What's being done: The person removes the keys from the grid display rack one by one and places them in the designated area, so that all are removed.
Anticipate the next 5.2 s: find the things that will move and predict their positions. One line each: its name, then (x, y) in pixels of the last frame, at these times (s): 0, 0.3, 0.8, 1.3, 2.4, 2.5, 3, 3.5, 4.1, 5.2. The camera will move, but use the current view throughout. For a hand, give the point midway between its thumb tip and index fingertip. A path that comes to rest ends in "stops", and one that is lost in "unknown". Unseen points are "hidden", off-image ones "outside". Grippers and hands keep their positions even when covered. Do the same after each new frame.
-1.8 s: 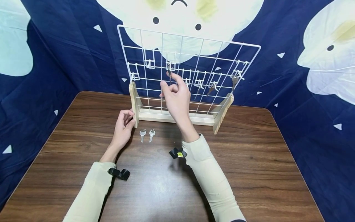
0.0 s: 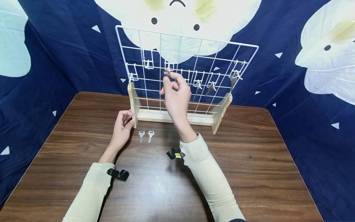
silver key with ring: (167, 75) (166, 75) (165, 76) (166, 76) (164, 81) (164, 83) (163, 91) (163, 102) (162, 112) (162, 121)
right hand: (160, 75) (160, 75) (161, 76) (162, 76) (160, 82) (160, 84) (159, 92) (159, 99) (159, 107) (158, 116)

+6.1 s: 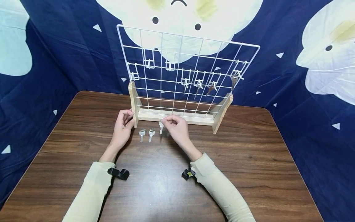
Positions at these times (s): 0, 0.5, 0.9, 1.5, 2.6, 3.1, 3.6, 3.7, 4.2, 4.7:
silver key with ring: (161, 126) (161, 130) (161, 132) (160, 134) stops
right hand: (157, 122) (157, 125) (156, 127) (155, 131) stops

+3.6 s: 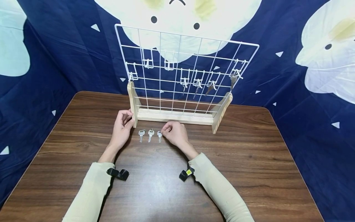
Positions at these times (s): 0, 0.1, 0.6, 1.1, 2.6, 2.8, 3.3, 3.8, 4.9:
right hand: (157, 131) (158, 131) (158, 131) (157, 132) (161, 116) (162, 112) (170, 104) (177, 97) (178, 88)

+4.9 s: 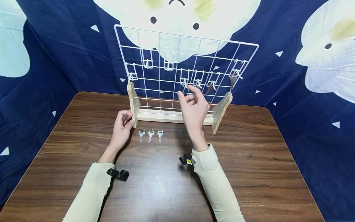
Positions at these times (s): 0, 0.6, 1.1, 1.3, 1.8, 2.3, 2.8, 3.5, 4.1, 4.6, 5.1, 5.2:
silver key with ring: (184, 89) (185, 90) (186, 90) (186, 90) (186, 91) (185, 92) (179, 101) (176, 113) (176, 118) (173, 123) (173, 128) (173, 128)
right hand: (178, 88) (180, 88) (179, 89) (180, 89) (180, 90) (179, 92) (176, 99) (174, 109) (173, 115) (169, 119) (168, 123) (169, 124)

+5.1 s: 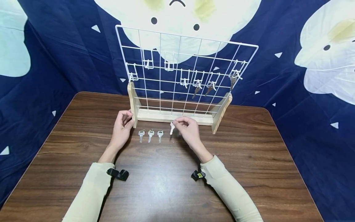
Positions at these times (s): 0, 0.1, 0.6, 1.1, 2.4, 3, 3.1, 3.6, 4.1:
silver key with ring: (172, 128) (172, 128) (172, 131) (170, 133) (170, 135) stops
right hand: (168, 123) (169, 124) (168, 127) (166, 129) (165, 131) stops

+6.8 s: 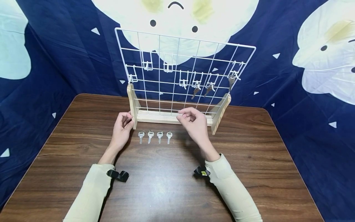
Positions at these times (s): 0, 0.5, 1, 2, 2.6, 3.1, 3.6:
right hand: (174, 115) (179, 110) (187, 104) (188, 96) (189, 96) (190, 93) (189, 92)

